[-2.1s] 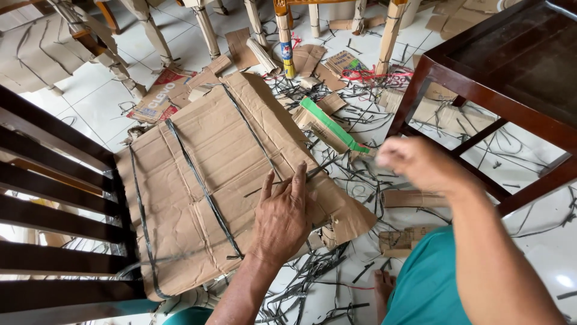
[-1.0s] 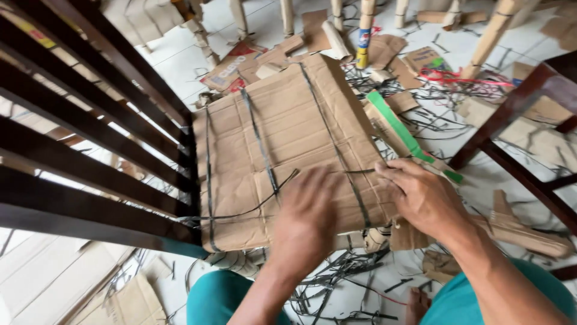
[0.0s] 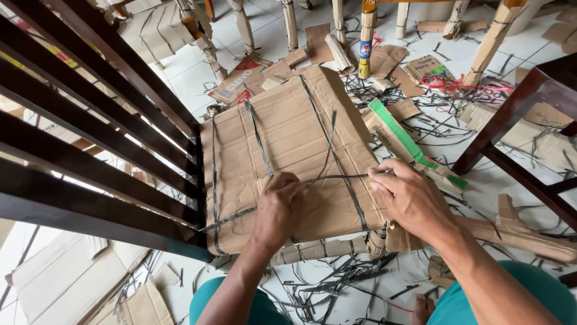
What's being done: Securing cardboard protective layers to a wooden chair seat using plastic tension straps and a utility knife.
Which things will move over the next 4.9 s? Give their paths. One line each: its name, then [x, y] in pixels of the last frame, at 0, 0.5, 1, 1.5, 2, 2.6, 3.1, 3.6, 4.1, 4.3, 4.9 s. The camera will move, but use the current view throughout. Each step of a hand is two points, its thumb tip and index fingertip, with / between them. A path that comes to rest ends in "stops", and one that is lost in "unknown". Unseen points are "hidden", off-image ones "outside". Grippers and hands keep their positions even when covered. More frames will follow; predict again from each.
black plastic strap: [293, 187] [237, 181] [247, 200] [226, 190] [198, 183] [199, 184] [202, 188] [203, 190] [242, 170] [261, 173] [286, 166]
left hand: [298, 191]/[308, 188] [236, 207]/[222, 187] [236, 213]/[235, 209] [220, 196]/[215, 201] [206, 197]/[198, 189] [213, 191]/[207, 188] [207, 200]/[205, 197] [206, 193]/[205, 184] [256, 150]/[261, 142] [286, 151]/[293, 144] [289, 167]/[286, 156]

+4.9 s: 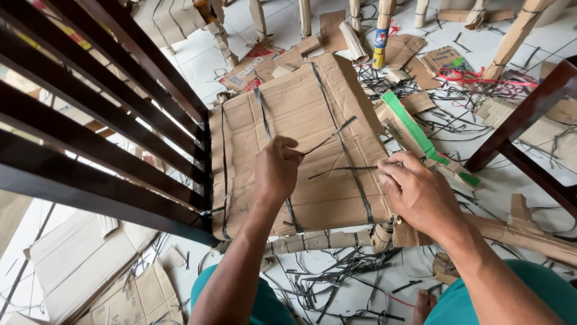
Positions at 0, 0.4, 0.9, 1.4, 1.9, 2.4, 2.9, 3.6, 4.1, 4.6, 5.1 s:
black plastic strap: [298, 156] [255, 168] [244, 163] [248, 145] [280, 167] [276, 168] [289, 185] [297, 187] [297, 194] [306, 186] [295, 191]
left hand: [299, 157]/[297, 146] [280, 155]/[270, 141] [265, 154]/[256, 147] [263, 138]/[263, 132] [319, 168]/[322, 155] [302, 175]/[311, 173] [323, 207]/[330, 208] [350, 162]/[351, 161] [354, 184]/[360, 179] [349, 164]/[355, 163] [355, 162]/[356, 163]

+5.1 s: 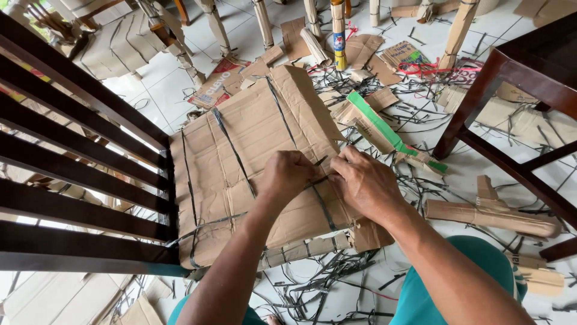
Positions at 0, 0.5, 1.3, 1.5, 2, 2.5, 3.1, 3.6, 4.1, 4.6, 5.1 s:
black plastic strap: [261, 206] [251, 210] [290, 195] [301, 187] [300, 196] [301, 192] [257, 207] [266, 206] [261, 206] [262, 207] [287, 191]
left hand: [316, 169]/[317, 169] [298, 172]/[289, 160] [289, 170]/[293, 180] [297, 178]/[299, 175] [303, 190]/[305, 198] [302, 182]/[301, 193] [314, 167]/[314, 173] [328, 168]/[322, 171] [312, 159]/[317, 167] [302, 154]/[308, 165] [281, 193]/[281, 198]
right hand: [343, 174]/[335, 173] [341, 176]/[336, 173] [337, 178]/[336, 176] [337, 178]/[335, 176] [340, 175]/[331, 176] [346, 169]/[336, 174] [365, 127]/[361, 119] [324, 141]/[313, 138] [332, 140]/[320, 135] [311, 171]/[308, 172] [309, 158]/[314, 168]

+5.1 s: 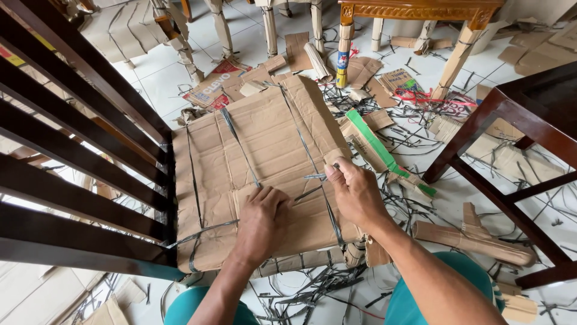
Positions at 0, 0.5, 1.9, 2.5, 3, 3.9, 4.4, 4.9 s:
black plastic strap: [296, 199] [258, 215] [294, 188] [288, 193] [269, 210] [274, 211] [299, 193] [304, 193]
left hand: [289, 201]/[288, 205] [307, 196]/[306, 197] [309, 187]/[306, 189] [279, 186]/[278, 190] [323, 176]/[319, 178] [319, 176]/[318, 188] [318, 175]/[323, 199] [318, 176]/[323, 200]
right hand: [323, 168]/[325, 178] [327, 168]/[330, 181] [308, 170]/[311, 181] [309, 178]/[308, 186] [354, 154]/[337, 163] [293, 192]/[284, 195] [341, 168]/[337, 161] [360, 184]/[352, 185]

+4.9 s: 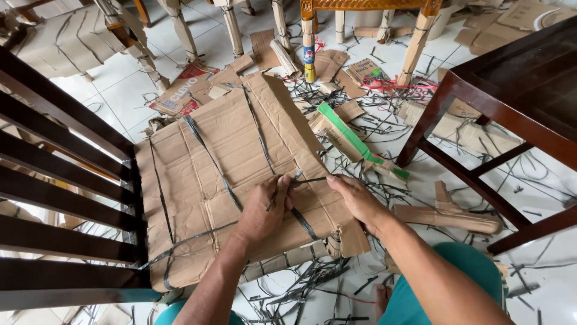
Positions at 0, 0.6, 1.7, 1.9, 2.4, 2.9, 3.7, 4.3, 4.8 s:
black plastic strap: [275, 194] [276, 190] [280, 190] [281, 190] [280, 192] [279, 194] [281, 196] [286, 193] [286, 188]
left hand: [287, 175]/[296, 199] [280, 174]/[293, 193] [275, 171]/[281, 195] [279, 175]/[280, 196] [273, 171]/[275, 189] [274, 185]/[276, 193] [282, 191]/[275, 187] [281, 201]/[274, 175] [289, 183]/[292, 185]
right hand: [332, 178]/[325, 180] [317, 169]/[308, 154] [299, 156]/[301, 176] [305, 165]/[304, 185] [301, 185]/[306, 203] [298, 178]/[298, 197] [301, 175]/[300, 193] [309, 165]/[308, 183] [303, 182]/[311, 197]

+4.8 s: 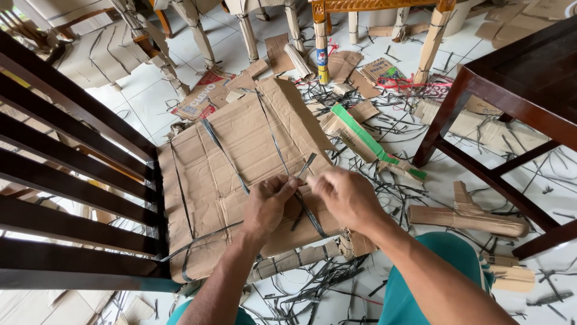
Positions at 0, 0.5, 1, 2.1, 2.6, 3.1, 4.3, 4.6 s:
black plastic strap: [296, 186] [294, 188] [245, 218] [249, 216] [247, 217] [253, 214] [270, 203] [277, 195]
left hand: [299, 181]/[303, 183] [293, 181]/[296, 184] [299, 177]/[299, 173] [288, 177]/[296, 180] [284, 181]/[275, 170] [289, 189]/[271, 168] [288, 193]/[287, 196] [281, 197]/[279, 197]
right hand: [312, 179]/[320, 194] [308, 188]/[307, 194] [296, 183]/[302, 190] [304, 182]/[305, 182] [295, 185]/[281, 181] [305, 184]/[296, 188] [303, 175]/[311, 182] [311, 170]/[319, 178]

